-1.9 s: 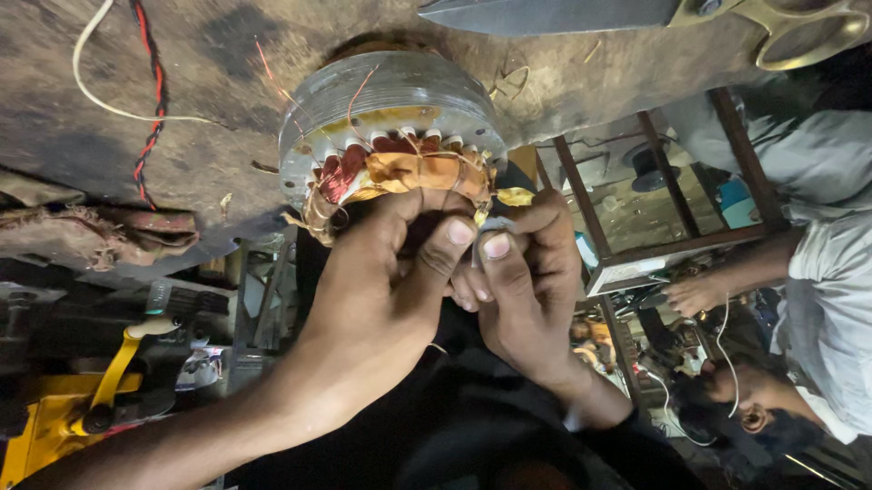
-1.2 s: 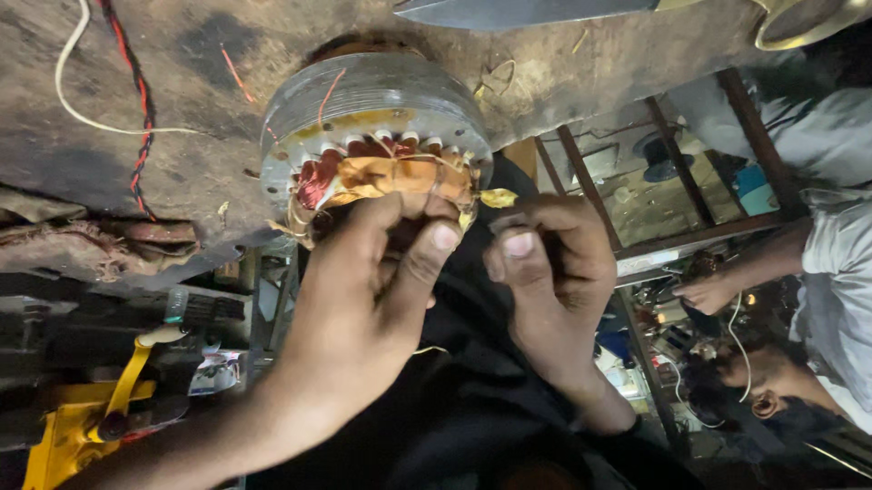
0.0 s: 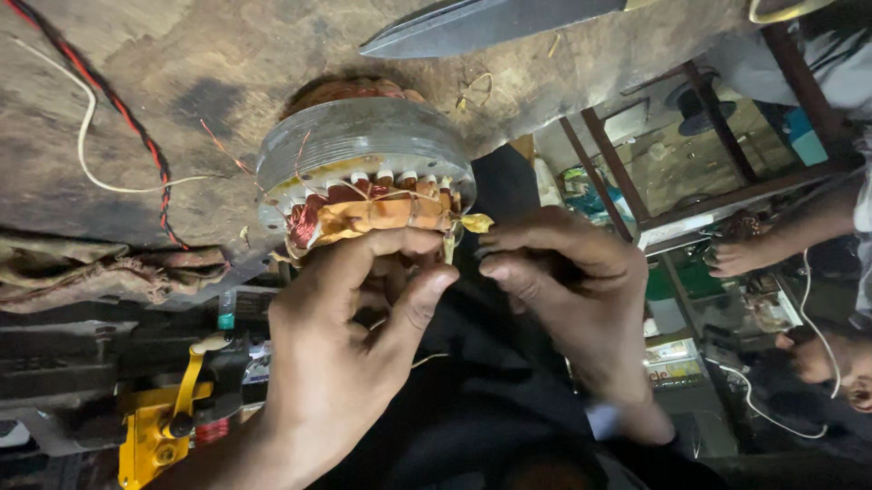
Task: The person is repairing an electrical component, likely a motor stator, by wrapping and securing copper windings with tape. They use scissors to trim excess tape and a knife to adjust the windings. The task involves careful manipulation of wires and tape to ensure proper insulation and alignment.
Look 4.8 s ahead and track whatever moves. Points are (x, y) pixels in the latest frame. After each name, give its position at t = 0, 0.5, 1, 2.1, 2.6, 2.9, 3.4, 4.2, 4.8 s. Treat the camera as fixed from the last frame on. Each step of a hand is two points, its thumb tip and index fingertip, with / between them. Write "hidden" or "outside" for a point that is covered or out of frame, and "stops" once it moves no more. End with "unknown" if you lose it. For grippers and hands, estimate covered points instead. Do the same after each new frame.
motor stator with taped copper windings: (365, 177) (351, 167) (342, 165) (342, 162) (342, 161) (341, 159) (345, 166) (336, 228) (275, 278)
razor blade: (453, 246) (451, 231) (435, 245) (429, 256) (432, 261) (432, 259) (435, 263) (420, 169) outside
cream lead wire with yellow tape: (429, 358) hidden hidden hidden hidden hidden (396, 359) (429, 437) (468, 431)
left hand: (443, 275)/(422, 240) (419, 252)/(415, 225) (409, 246)/(425, 237) (407, 248)/(425, 253) (409, 248)/(425, 257) (409, 242)/(423, 230) (414, 246)/(420, 246) (442, 304)/(406, 275) (419, 320)/(386, 311)
right hand: (492, 269)/(497, 238) (465, 249)/(470, 223) (456, 247)/(461, 224) (443, 252)/(444, 233) (447, 258)/(447, 238) (445, 252)/(450, 233) (447, 252)/(446, 234) (642, 58)/(681, 50) (463, 295)/(445, 248)

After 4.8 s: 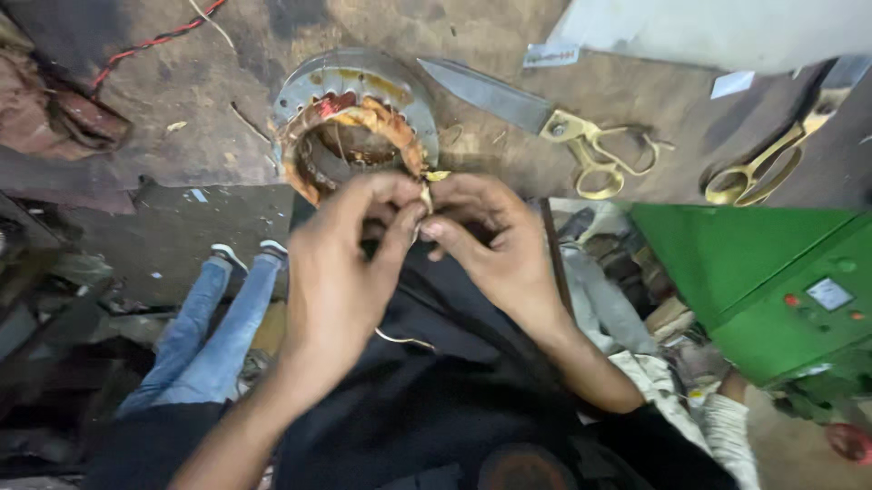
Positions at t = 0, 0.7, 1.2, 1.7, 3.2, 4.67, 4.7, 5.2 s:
motor stator with taped copper windings: (354, 129) (351, 135) (344, 138) (320, 125) (294, 128) (304, 131) (301, 132) (293, 122)
cream lead wire with yellow tape: (388, 338) (419, 301) (416, 289) (407, 268) (410, 260) (426, 253) (423, 250) (417, 252)
left hand: (415, 214)/(406, 191) (399, 221)/(417, 170) (422, 195)/(401, 171) (398, 204)/(381, 180) (393, 183)/(350, 188) (380, 192)/(346, 187) (377, 193)/(342, 184) (386, 175)/(353, 164)
right hand: (434, 227)/(436, 194) (446, 210)/(450, 188) (445, 210)/(444, 186) (433, 190)/(427, 168) (403, 173)/(386, 151) (394, 182)/(373, 167) (392, 181)/(372, 165) (399, 165)/(400, 138)

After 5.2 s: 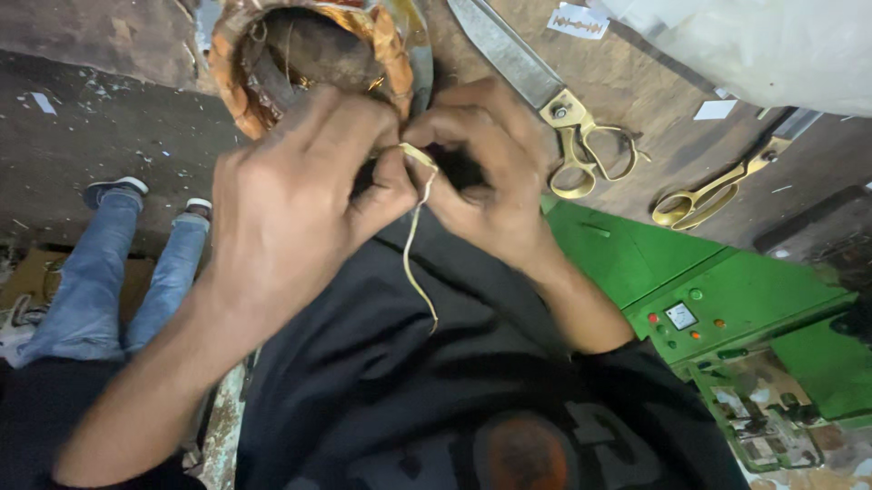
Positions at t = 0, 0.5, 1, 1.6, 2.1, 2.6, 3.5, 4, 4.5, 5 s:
motor stator with taped copper windings: (313, 57) (322, 46) (275, 47) (262, 44) (240, 16) outside outside outside (314, 30) (292, 16)
cream lead wire with yellow tape: (407, 252) (378, 242) (334, 250) (339, 247) (350, 236) (368, 281) (397, 227) (382, 230) (377, 257) (348, 243)
left hand: (405, 158)/(381, 133) (373, 158)/(361, 123) (363, 148)/(347, 125) (324, 152)/(336, 128) (341, 144)/(308, 109) (389, 141)/(355, 121) (377, 134)/(396, 53) (362, 156)/(384, 85) (383, 144)/(369, 137) (366, 137)/(361, 134)
right hand: (404, 152)/(423, 124) (406, 163)/(411, 131) (389, 159)/(391, 123) (400, 147)/(402, 140) (390, 149)/(395, 127) (409, 163)/(407, 136) (413, 156)/(423, 127) (411, 163)/(419, 133) (416, 179)/(417, 156) (548, 13)/outside

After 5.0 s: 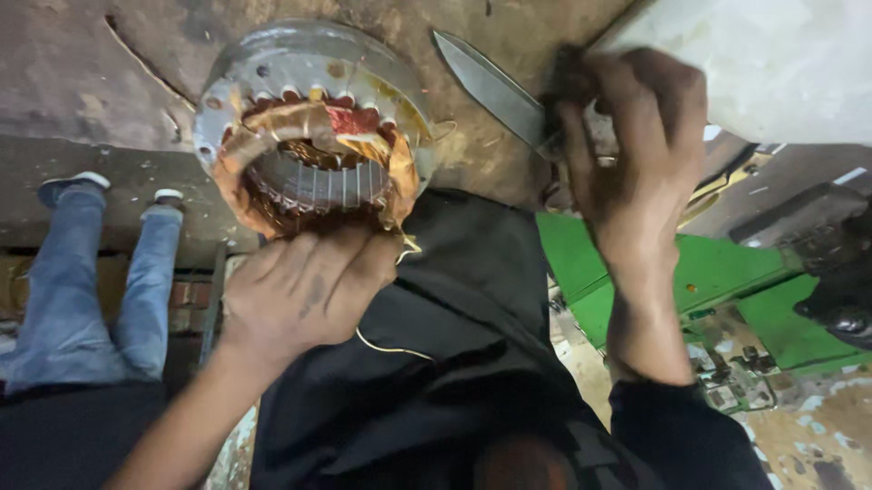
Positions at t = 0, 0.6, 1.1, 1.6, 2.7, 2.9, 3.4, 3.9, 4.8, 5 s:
motor stator with taped copper windings: (316, 133) (326, 123) (323, 118) (323, 118) (324, 150) (325, 147) (331, 148) (326, 147) (342, 144) (358, 142)
razor blade: hidden hidden (461, 309) (492, 250) (446, 254) (442, 247) (449, 244) (443, 240) (430, 232) (422, 226)
cream lead wire with yellow tape: (368, 340) (350, 304) (388, 247) (388, 247) hidden hidden hidden hidden hidden hidden
left hand: (387, 235)/(382, 238) (386, 221)/(392, 205) (452, 330)/(429, 279) (422, 277)/(442, 263) (412, 266)/(413, 255) (415, 268)/(406, 270) (397, 268)/(416, 262) (382, 269)/(411, 257) (370, 233)/(404, 233) (365, 160)/(390, 151)
right hand: (579, 114)/(591, 78) (588, 123)/(590, 88) (462, 317)/(483, 287) (493, 271)/(498, 244) (455, 261)/(463, 244) (446, 258)/(458, 242) (442, 248)/(456, 233) (470, 254)/(478, 238) (447, 252)/(459, 232) (438, 247)/(445, 225)

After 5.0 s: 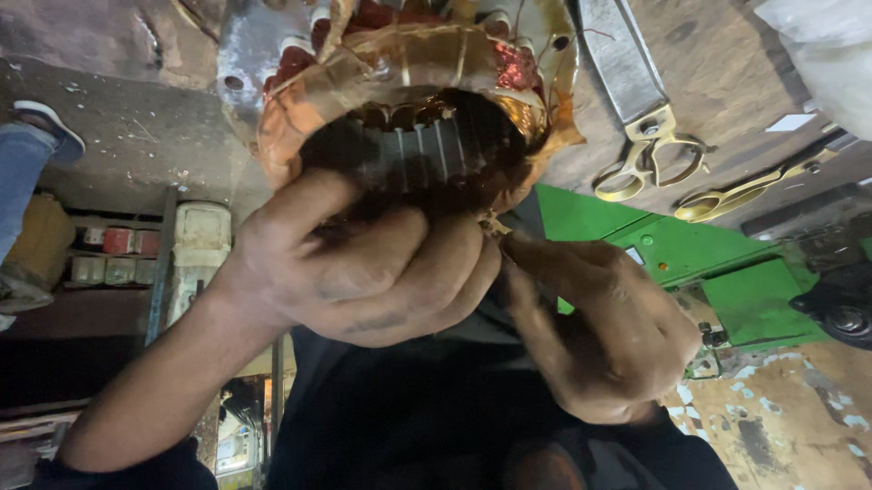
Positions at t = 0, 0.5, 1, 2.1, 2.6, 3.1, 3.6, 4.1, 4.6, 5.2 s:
motor stator with taped copper windings: (402, 102) (387, 77) (397, 50) outside outside outside outside outside outside (382, 1)
razor blade: (504, 227) (485, 207) hidden outside outside outside outside outside outside hidden
cream lead wire with yellow tape: hidden hidden hidden (483, 218) (490, 189) (777, 30) hidden hidden hidden hidden
left hand: (407, 126)/(444, 119) (403, 178)/(435, 215) (429, 195)/(450, 198) (442, 169)/(453, 171) (452, 211)/(468, 199) (435, 256)/(424, 207) (436, 98)/(504, 17) (451, 162)/(461, 83) (460, 146)/(435, 113) (418, 145)/(397, 103)
right hand: (510, 250)/(534, 229) (486, 251)/(510, 221) (679, 100)/(704, 73) (541, 164)/(556, 146) (518, 188)/(520, 205) (553, 156)/(564, 165) (530, 115)/(559, 93) (465, 203)/(488, 188) (609, 92)/(670, 31) (639, 52)/(661, 26)

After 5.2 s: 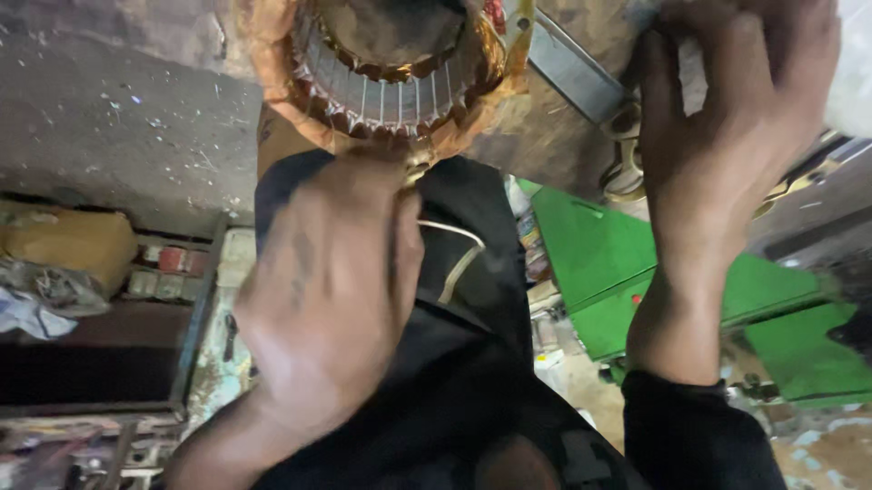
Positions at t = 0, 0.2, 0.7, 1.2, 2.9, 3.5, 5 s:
motor stator with taped copper windings: (386, 57) (384, 64) (453, 48) (528, 73) outside (486, 222) (511, 218)
large brass-handled scissors: (616, 112) (616, 112) (616, 112) (616, 112) (344, 192) (375, 331) (381, 338)
left hand: (416, 190)/(389, 152) (421, 172)/(413, 143) (459, 214)/(478, 166) (556, 262)/(630, 198) (319, 151)/(327, 72) (464, 318)/(526, 267) (515, 315)/(548, 249)
right hand: (671, 86)/(692, 58) (671, 96)/(684, 69) (469, 203)/(510, 178) (593, 242)/(647, 237) (445, 312)/(434, 286) (486, 376)/(457, 371) (465, 365)/(468, 359)

